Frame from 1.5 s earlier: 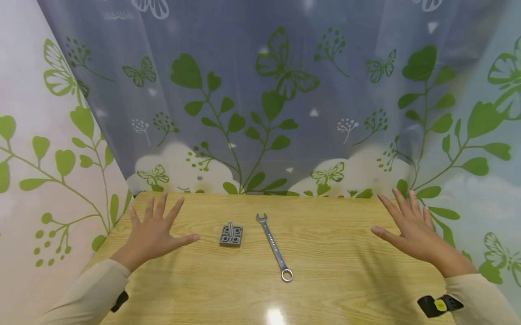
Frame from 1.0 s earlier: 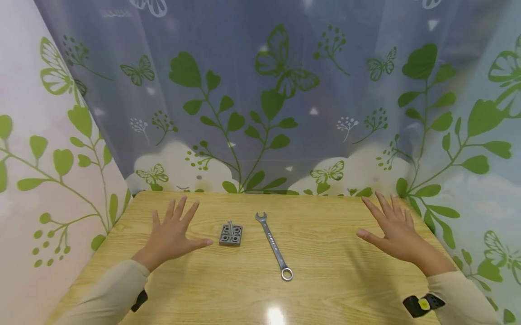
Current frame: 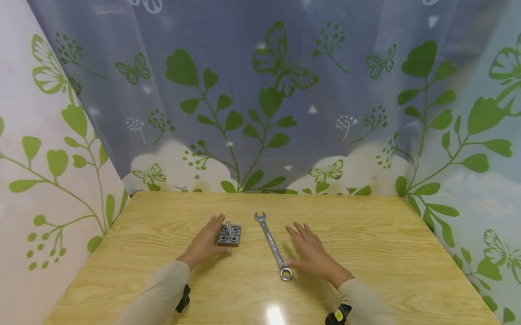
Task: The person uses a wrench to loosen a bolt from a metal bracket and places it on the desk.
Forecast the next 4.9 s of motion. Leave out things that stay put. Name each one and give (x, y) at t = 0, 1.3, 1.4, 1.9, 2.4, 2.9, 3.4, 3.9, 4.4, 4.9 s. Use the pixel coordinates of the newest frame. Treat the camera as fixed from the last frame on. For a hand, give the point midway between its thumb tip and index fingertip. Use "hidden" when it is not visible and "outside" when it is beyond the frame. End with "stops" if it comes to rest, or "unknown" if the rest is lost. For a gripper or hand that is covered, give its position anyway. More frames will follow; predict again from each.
gray square metal bracket with bolt: (230, 235) (230, 233) (230, 233) (227, 229) (226, 227) (226, 227) (232, 225) stops
silver combination wrench: (273, 246) (272, 243) (272, 244) (273, 244) (278, 244) (280, 243) (281, 243) (283, 243) (281, 244) (281, 249)
left hand: (230, 229) (234, 230) (234, 230) (230, 227) (231, 227) (233, 225) (231, 219) stops
right hand: (284, 239) (270, 241) (271, 241) (272, 240) (276, 242) (279, 241) (279, 241) (281, 240) (280, 243) (280, 246)

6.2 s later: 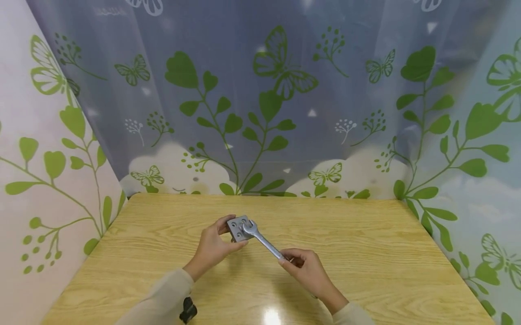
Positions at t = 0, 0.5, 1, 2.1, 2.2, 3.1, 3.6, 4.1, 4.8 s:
gray square metal bracket with bolt: (239, 228) (243, 230) (246, 231) (250, 249) (251, 252) (247, 247) (245, 232) stops
silver combination wrench: (280, 257) (279, 259) (277, 260) (288, 243) (287, 238) (299, 228) (287, 244) (279, 252) (278, 253)
left hand: (243, 225) (245, 227) (247, 227) (252, 243) (253, 246) (249, 241) (247, 227) stops
right hand: (277, 253) (276, 255) (273, 255) (284, 238) (283, 234) (291, 226) (284, 240) (276, 246) (274, 247)

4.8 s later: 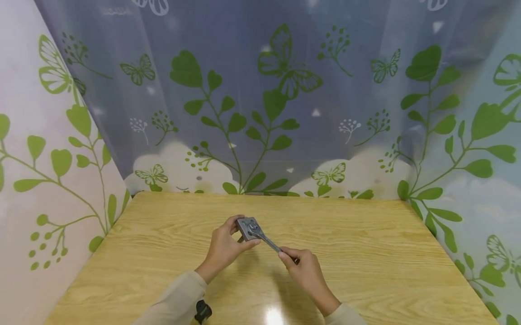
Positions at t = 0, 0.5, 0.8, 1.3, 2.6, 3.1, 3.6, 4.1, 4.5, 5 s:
gray square metal bracket with bolt: (249, 229) (250, 227) (252, 230) (257, 248) (251, 237) (252, 235) (252, 236) (252, 236) (253, 236) (255, 242)
silver combination wrench: (281, 252) (280, 252) (288, 241) (286, 225) (311, 235) (292, 250) (285, 255) (284, 256) (285, 256) (291, 245)
left hand: (253, 224) (253, 223) (255, 227) (260, 243) (253, 232) (253, 229) (254, 230) (255, 230) (255, 231) (256, 238)
right hand: (277, 247) (277, 246) (283, 237) (283, 222) (302, 231) (288, 245) (282, 251) (281, 253) (282, 252) (286, 242)

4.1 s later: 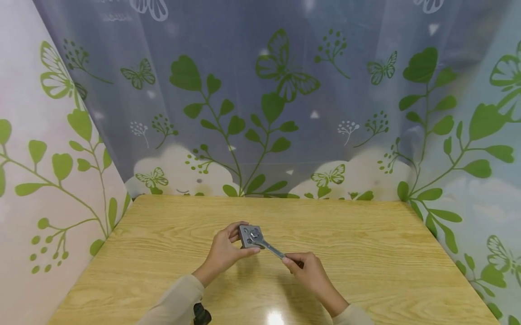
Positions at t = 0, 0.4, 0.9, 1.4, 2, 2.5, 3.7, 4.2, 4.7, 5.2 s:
gray square metal bracket with bolt: (252, 237) (253, 238) (255, 244) (258, 256) (264, 268) (255, 256) (251, 237) (250, 238) (252, 241) (260, 257)
silver combination wrench: (284, 258) (285, 258) (291, 247) (287, 235) (284, 235) (304, 227) (284, 256) (283, 256) (286, 256) (290, 237)
left hand: (255, 232) (255, 233) (256, 239) (259, 249) (265, 259) (257, 250) (254, 232) (254, 233) (255, 237) (264, 253)
right hand: (281, 254) (282, 254) (286, 243) (283, 232) (282, 232) (300, 226) (281, 252) (279, 252) (282, 250) (285, 234)

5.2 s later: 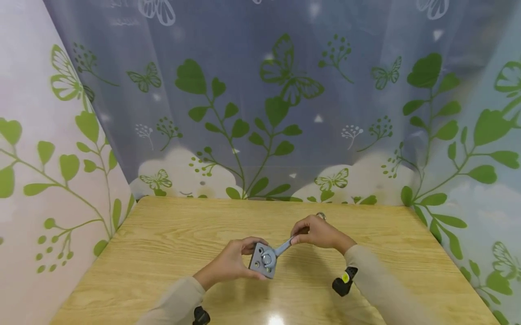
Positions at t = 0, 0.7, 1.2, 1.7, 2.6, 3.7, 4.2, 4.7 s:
gray square metal bracket with bolt: (263, 260) (273, 272) (261, 261) (256, 246) (259, 246) (261, 252) (270, 267) (275, 277)
silver combination wrench: (293, 240) (286, 233) (310, 230) (314, 249) (294, 265) (297, 259) (297, 244) (290, 239)
left hand: (267, 256) (275, 265) (264, 256) (259, 241) (262, 240) (264, 247) (273, 262) (277, 269)
right hand: (288, 237) (284, 231) (305, 230) (306, 245) (289, 261) (291, 253) (292, 240) (286, 236)

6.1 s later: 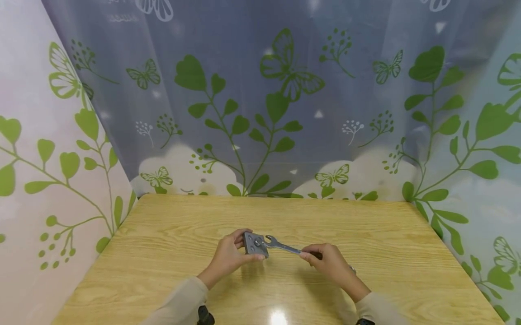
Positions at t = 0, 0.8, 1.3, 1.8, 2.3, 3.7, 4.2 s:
gray square metal bracket with bolt: (256, 246) (256, 244) (255, 246) (257, 246) (258, 245) (271, 261) (261, 250)
silver combination wrench: (305, 255) (295, 260) (296, 260) (292, 263) (292, 263) (291, 229) (313, 227)
left hand: (259, 239) (259, 238) (257, 240) (259, 238) (261, 239) (273, 254) (264, 245)
right hand: (298, 248) (289, 256) (290, 255) (286, 258) (286, 257) (288, 226) (305, 225)

